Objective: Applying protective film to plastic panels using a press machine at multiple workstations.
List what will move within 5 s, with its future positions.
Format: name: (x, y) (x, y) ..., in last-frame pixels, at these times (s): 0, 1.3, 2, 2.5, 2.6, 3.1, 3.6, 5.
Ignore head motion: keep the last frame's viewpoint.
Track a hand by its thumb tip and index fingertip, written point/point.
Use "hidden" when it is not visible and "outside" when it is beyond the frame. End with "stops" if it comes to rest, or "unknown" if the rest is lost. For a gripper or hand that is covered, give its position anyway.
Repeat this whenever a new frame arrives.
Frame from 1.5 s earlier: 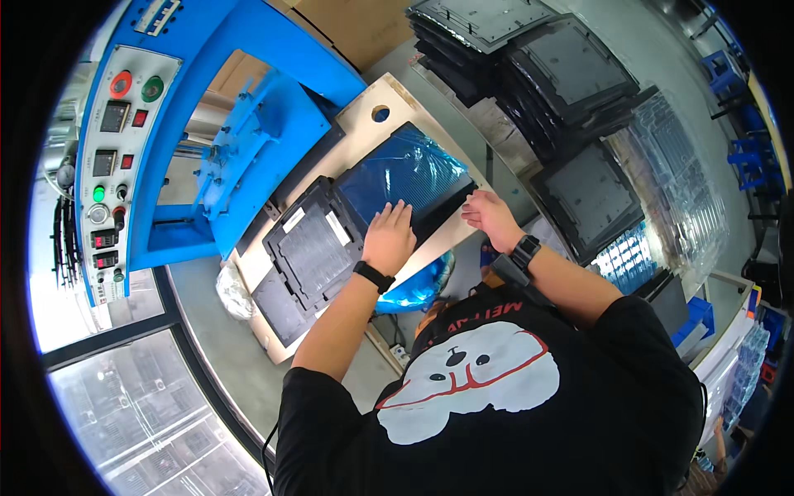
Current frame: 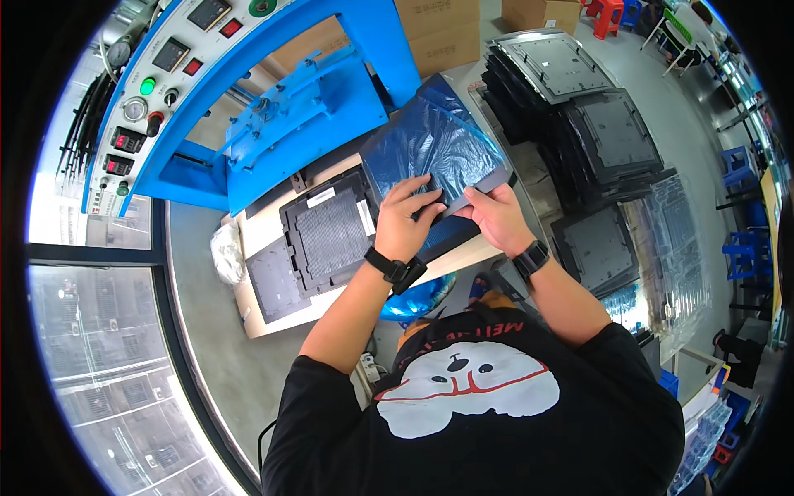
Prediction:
dark ribbed plastic sheet: (437, 149) (471, 195) (471, 166) (392, 201) (382, 203) (356, 327) (351, 298) (341, 234)
blue protective film: (434, 144) (461, 181) (423, 308) hidden hidden hidden hidden hidden
left hand: (438, 207)/(436, 191) (438, 206)/(431, 206) (420, 326)/(422, 319) (395, 280)/(394, 279) (394, 310)/(397, 312) (297, 316)/(311, 340) (308, 322)/(304, 323) (309, 252)/(297, 252)
right hand: (469, 187)/(462, 166) (504, 240)/(496, 222) (544, 207)/(534, 180) (446, 226)/(435, 197) (435, 234)/(425, 205) (400, 310)/(382, 295) (395, 247)/(381, 255) (379, 206)/(388, 191)

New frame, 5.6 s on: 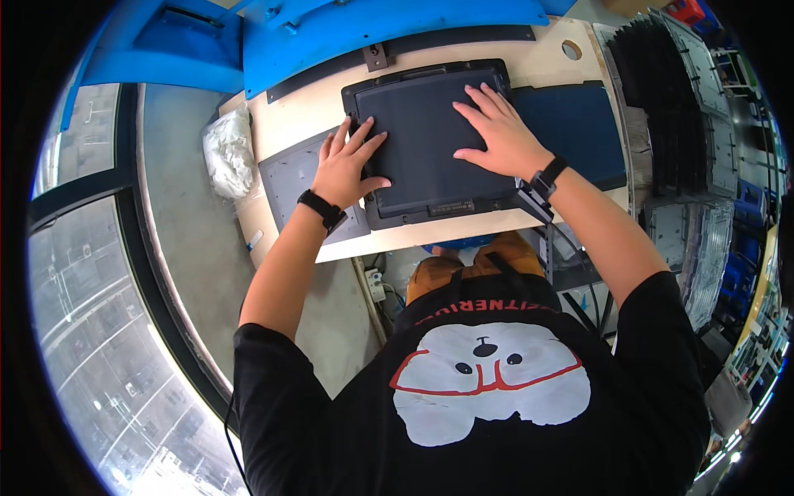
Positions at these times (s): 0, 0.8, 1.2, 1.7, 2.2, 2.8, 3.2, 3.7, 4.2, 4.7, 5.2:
dark ribbed plastic sheet: (428, 140) (430, 138) (430, 138) (430, 138) (430, 138) (430, 138) (430, 138) (430, 138) (430, 138) (423, 140) (390, 106)
left hand: (381, 183)/(382, 133) (404, 195)/(422, 115) (407, 197)/(426, 127) (413, 204)/(424, 128) (425, 203)/(428, 120) unknown
right hand: (462, 148)/(462, 102) (443, 170)/(431, 109) (442, 173)/(431, 114) (440, 173)/(431, 111) (440, 176)/(441, 112) (440, 183)/(443, 121) (440, 181)/(437, 114) (444, 177)/(434, 106) (458, 217)/(449, 173) (464, 195)/(455, 168) (473, 98)/(467, 98)

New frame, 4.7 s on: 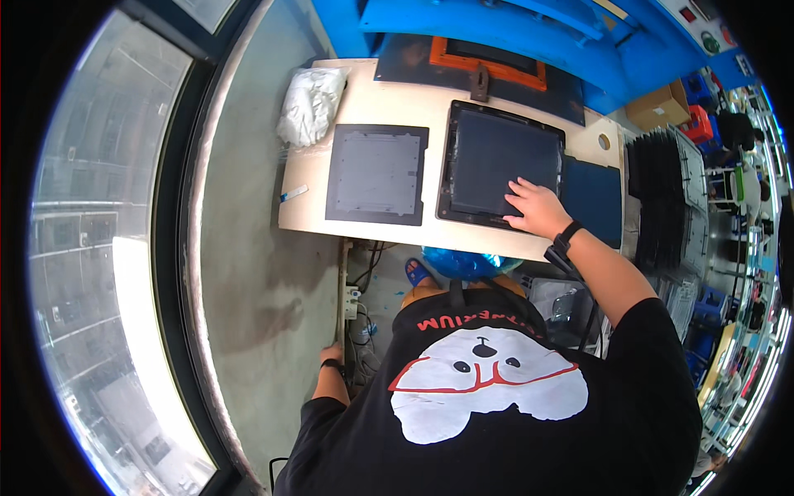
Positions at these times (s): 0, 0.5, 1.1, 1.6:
dark ribbed plastic sheet: (502, 165) (529, 124) (386, 197) (376, 171)
gray plastic insert panel: hidden (525, 121) (387, 194) (378, 167)
left hand: (342, 337)/(341, 340) (372, 289)/(371, 286) (352, 245)/(347, 234) (354, 213)/(344, 206)
right hand: (515, 218)/(515, 196) (590, 142)/(581, 141) (444, 204)/(432, 205) (455, 239)/(450, 239)

